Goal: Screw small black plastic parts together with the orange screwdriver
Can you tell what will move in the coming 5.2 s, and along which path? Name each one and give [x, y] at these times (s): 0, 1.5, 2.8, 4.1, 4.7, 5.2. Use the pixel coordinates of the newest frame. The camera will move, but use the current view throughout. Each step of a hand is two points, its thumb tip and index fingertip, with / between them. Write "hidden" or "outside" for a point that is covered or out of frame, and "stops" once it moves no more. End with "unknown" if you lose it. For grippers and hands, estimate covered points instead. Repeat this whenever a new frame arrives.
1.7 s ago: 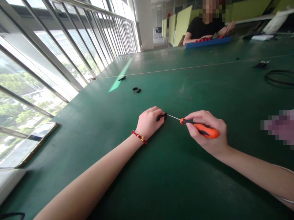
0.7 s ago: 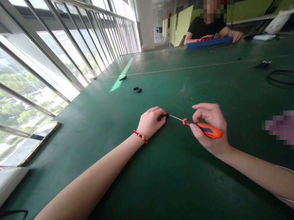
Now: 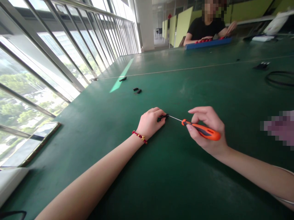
left hand: [164, 118]/[166, 118] [164, 118]/[166, 118] [164, 119]/[165, 118] [167, 120]/[170, 119] [164, 121]/[171, 114] [167, 120]/[168, 117]
right hand: [187, 125]/[190, 117] [187, 128]/[193, 113] [189, 125]/[189, 126] [188, 128]/[187, 129] [188, 122]/[188, 124] [192, 121]/[193, 124]

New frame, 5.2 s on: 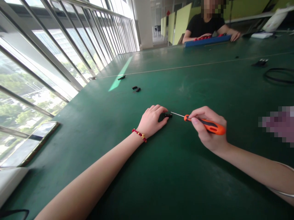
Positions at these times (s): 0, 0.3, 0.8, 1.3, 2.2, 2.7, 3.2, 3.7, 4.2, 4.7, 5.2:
orange and black screwdriver: [201, 123] [202, 124] [200, 123] [199, 121] [198, 125] [196, 127] [195, 121] [197, 127] [200, 125] [196, 123] [193, 124]
right hand: [191, 118]/[192, 121] [191, 120]/[191, 123] [189, 119]/[191, 121] [188, 121]/[192, 116] [185, 123]/[191, 110] [183, 125]/[184, 120] [185, 124]/[189, 113] [183, 123]/[187, 115] [187, 120]/[188, 122] [184, 121]/[185, 124] [183, 122]/[182, 122]

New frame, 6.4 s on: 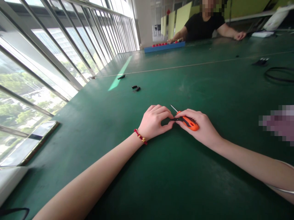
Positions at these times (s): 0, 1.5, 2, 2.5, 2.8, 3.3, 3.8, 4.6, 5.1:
small black plastic assembly: [171, 120] [75, 123] stops
left hand: [173, 121]/[172, 120] [73, 125]/[71, 123] [73, 126]/[71, 124] [74, 126]/[73, 124] stops

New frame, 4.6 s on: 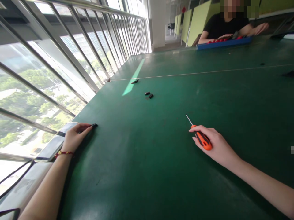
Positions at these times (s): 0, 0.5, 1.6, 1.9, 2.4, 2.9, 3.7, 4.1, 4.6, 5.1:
orange and black screwdriver: [199, 135] [200, 134] [234, 128] [232, 134] [221, 144] [220, 144] [219, 140] [219, 140] [214, 153] [213, 153]
small black plastic assembly: [94, 126] [94, 126] [170, 125] [174, 128] stops
left hand: [93, 128]/[91, 126] [94, 128]/[92, 126] [173, 127]/[175, 125] [178, 129]/[181, 128] stops
right hand: [194, 140]/[190, 134] [193, 138]/[189, 133] [224, 123]/[226, 122] [221, 128]/[225, 128] [208, 137]/[210, 137] [207, 137]/[208, 138] [203, 139]/[218, 132] [203, 140]/[218, 133] [200, 143]/[213, 135] [199, 142]/[205, 137]

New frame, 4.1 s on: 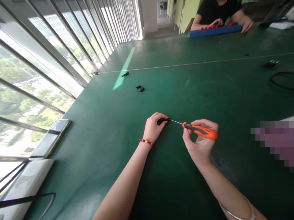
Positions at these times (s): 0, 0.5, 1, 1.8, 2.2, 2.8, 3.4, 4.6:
orange and black screwdriver: [196, 129] [192, 140] [191, 139] [190, 139] [191, 139] [192, 139] [193, 131] [182, 99]
right hand: [184, 129]/[195, 123] [182, 132]/[192, 125] [181, 131]/[185, 127] [180, 132]/[183, 127] [181, 131]/[185, 125] [181, 131]/[187, 124] [183, 131]/[193, 122] [180, 94]/[182, 93]

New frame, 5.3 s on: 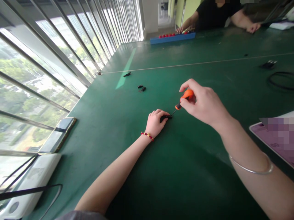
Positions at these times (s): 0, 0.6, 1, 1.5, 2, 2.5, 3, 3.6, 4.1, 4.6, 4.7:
right hand: [179, 99]/[179, 95] [178, 98]/[182, 99] [180, 97]/[182, 100] [179, 98]/[180, 96] [178, 99]/[178, 94] [178, 95]/[182, 100] [178, 97]/[181, 95] [181, 97]/[182, 94] [180, 98]/[186, 98] [177, 102]/[182, 97] [177, 99]/[183, 100]

